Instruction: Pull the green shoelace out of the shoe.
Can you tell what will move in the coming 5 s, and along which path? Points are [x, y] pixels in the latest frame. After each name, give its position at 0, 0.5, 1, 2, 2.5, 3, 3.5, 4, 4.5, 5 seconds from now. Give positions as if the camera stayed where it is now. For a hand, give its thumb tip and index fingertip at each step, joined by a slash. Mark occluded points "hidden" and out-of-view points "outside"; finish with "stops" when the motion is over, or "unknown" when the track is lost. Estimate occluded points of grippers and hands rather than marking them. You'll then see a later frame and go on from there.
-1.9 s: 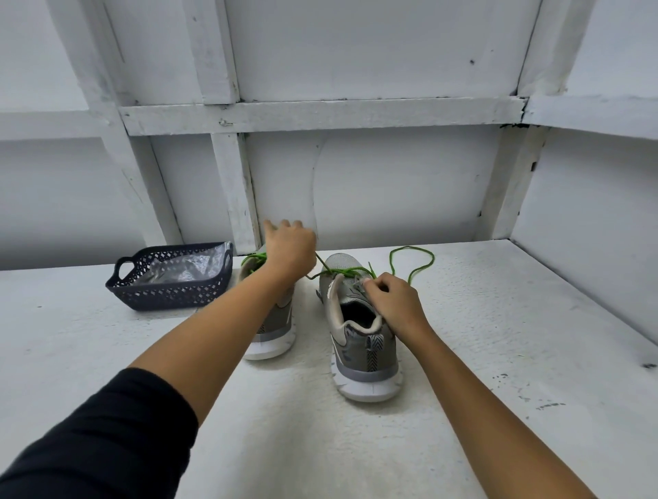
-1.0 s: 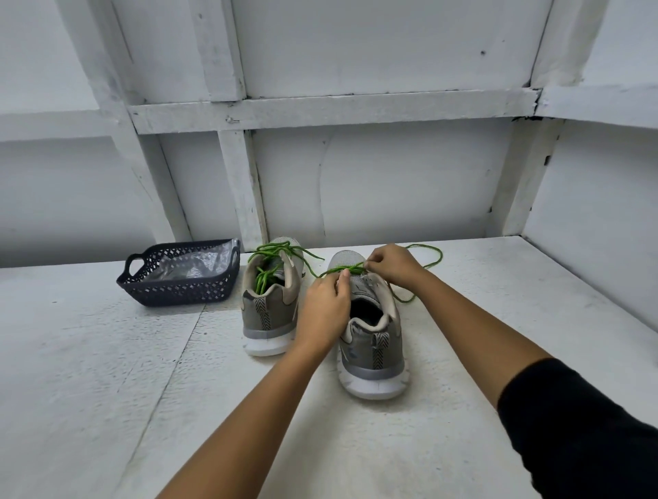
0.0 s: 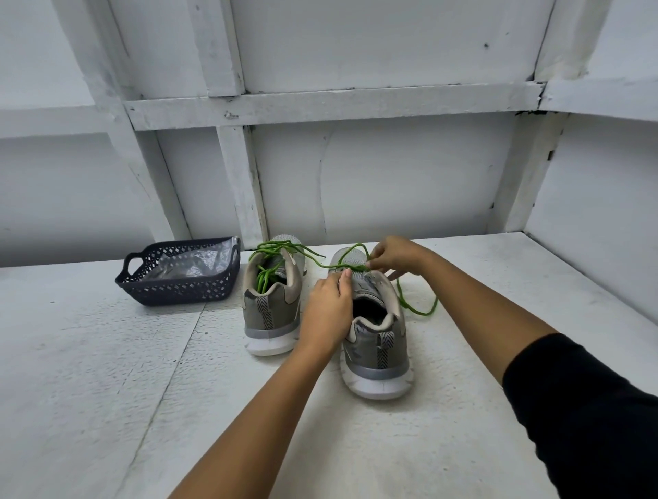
green shoelace: [367, 263] [369, 255] [378, 247] [379, 255] [390, 260] [389, 259] [377, 265] [399, 265] [403, 261] [406, 258]
left hand: [345, 268]/[348, 277] [345, 267]/[347, 281] [344, 267]/[347, 278] [345, 267]/[347, 277] [344, 268]/[346, 277] [345, 268]/[348, 276] [345, 268]/[348, 279] [345, 267]/[348, 275] [347, 268]/[347, 276] [330, 263]/[329, 271]
right hand: [367, 265]/[370, 270] [365, 261]/[374, 269] [371, 234]/[382, 255] [386, 226]/[389, 239] [387, 229]/[389, 236] [398, 202]/[391, 211] [380, 252]/[378, 257] [371, 250]/[384, 264] [402, 213]/[399, 220] [369, 261]/[366, 271]

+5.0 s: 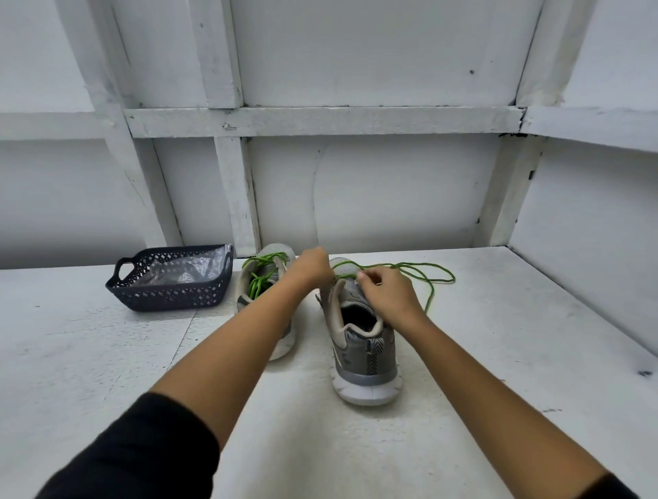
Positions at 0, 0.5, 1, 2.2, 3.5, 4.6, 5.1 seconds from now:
green shoelace: [396, 269] [387, 268] [341, 270] [343, 274] [332, 266] [326, 252] [335, 229]
left hand: [322, 271]/[321, 279] [327, 269]/[330, 273] [324, 201]/[315, 216] [324, 261]/[317, 260] [318, 213]/[320, 222] [324, 222]/[332, 225] [336, 229]/[333, 242]
right hand: [360, 271]/[357, 280] [365, 276]/[363, 287] [365, 275]/[362, 283] [365, 275]/[361, 283] [366, 276]/[363, 290] [357, 239]/[366, 215] [335, 187]/[334, 199]

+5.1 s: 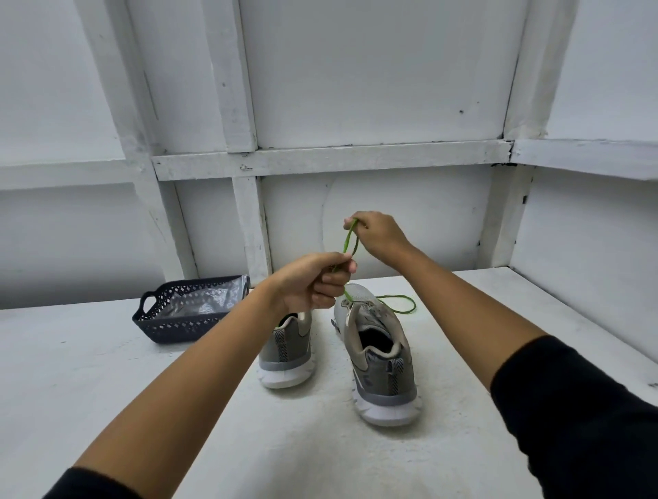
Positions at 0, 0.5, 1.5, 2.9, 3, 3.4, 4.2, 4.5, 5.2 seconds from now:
green shoelace: [350, 257] [325, 271] [334, 274] [319, 257] [317, 259] [327, 261] [320, 262] [322, 260] [330, 273]
left hand: [352, 257]/[351, 270] [316, 249]/[339, 237] [326, 262]/[348, 253] [316, 240]/[341, 234] [317, 239]/[339, 236] [323, 230]/[349, 254] [317, 226]/[340, 252] [314, 220]/[353, 245] [327, 234]/[361, 266]
right hand: [347, 219]/[346, 229] [327, 268]/[335, 282] [327, 238]/[328, 245] [330, 286]/[329, 301] [323, 284]/[326, 301] [337, 210]/[340, 222] [336, 197]/[335, 211] [343, 246]/[337, 255] [331, 224]/[334, 239]

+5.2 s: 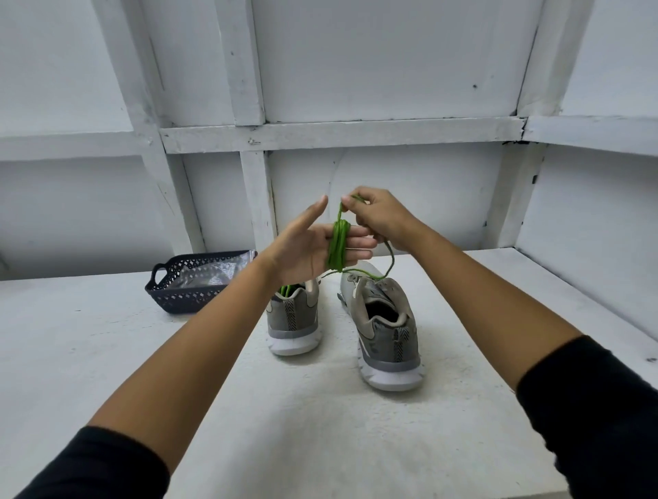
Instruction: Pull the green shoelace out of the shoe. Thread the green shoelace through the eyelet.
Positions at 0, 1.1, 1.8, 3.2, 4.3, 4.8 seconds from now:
green shoelace: [339, 245] [334, 225] [345, 248] [534, 326] [505, 337] [505, 337]
left hand: [339, 204]/[370, 239] [315, 175]/[363, 208] [355, 222]/[367, 239] [513, 305]/[502, 308] [390, 220]/[382, 208] [274, 257]/[270, 249]
right hand: [341, 197]/[344, 212] [349, 244]/[349, 260] [349, 210]/[351, 223] [534, 314]/[535, 315] [424, 225]/[430, 214] [301, 266]/[310, 271]

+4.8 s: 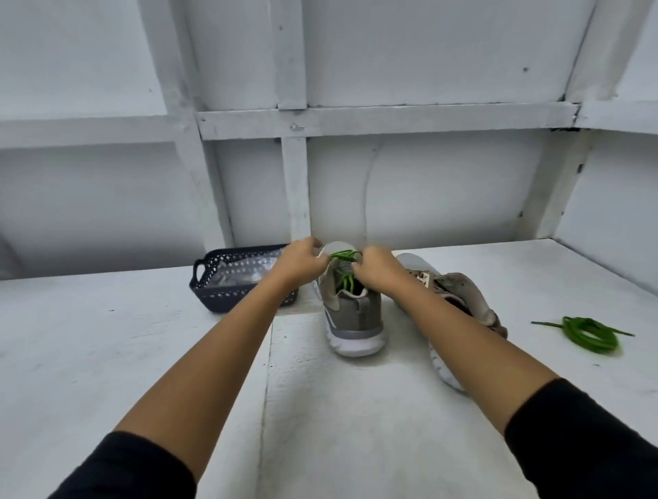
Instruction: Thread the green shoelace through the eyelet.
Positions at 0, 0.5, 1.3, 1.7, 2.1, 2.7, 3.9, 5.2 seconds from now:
green shoelace: [345, 264] [349, 274] [348, 297] [344, 295] [354, 291] [357, 286] [354, 295] [359, 288]
gray sneaker: [350, 300] [357, 314] [365, 345] stops
left hand: [330, 252]/[320, 244] [340, 271]/[343, 256] [354, 292]/[354, 304] [357, 290]/[364, 292] [354, 312]/[358, 308] [346, 283]/[340, 280] [322, 298]/[305, 315] [343, 310]/[343, 313]
right hand: [357, 262]/[362, 267] [371, 258]/[374, 275] [370, 294]/[359, 275] [353, 290]/[345, 290] [391, 239]/[386, 248] [363, 292]/[355, 278] [386, 279]/[383, 281] [390, 256]/[394, 272]

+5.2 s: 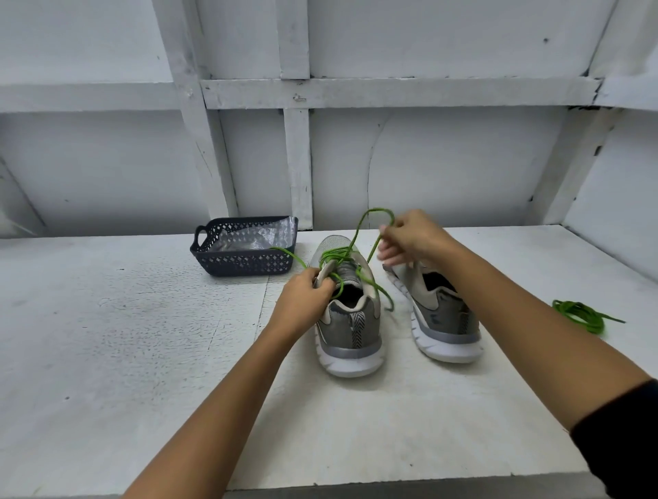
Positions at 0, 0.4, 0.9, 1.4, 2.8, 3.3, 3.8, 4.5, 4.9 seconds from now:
left hand: [330, 276]/[331, 280] [327, 278]/[328, 286] [329, 276]/[330, 277] [320, 262]/[323, 268] [318, 264]/[320, 274] [292, 225]/[296, 241] [324, 271]/[319, 276] [321, 269]/[322, 268] [276, 245]/[277, 250]
right hand: [381, 228]/[383, 243] [368, 252]/[373, 263] [369, 254]/[372, 264] [364, 251]/[372, 268] [367, 265]/[365, 272] [364, 265]/[363, 275] [366, 265]/[365, 274] [365, 265]/[365, 272] [363, 260]/[370, 272]

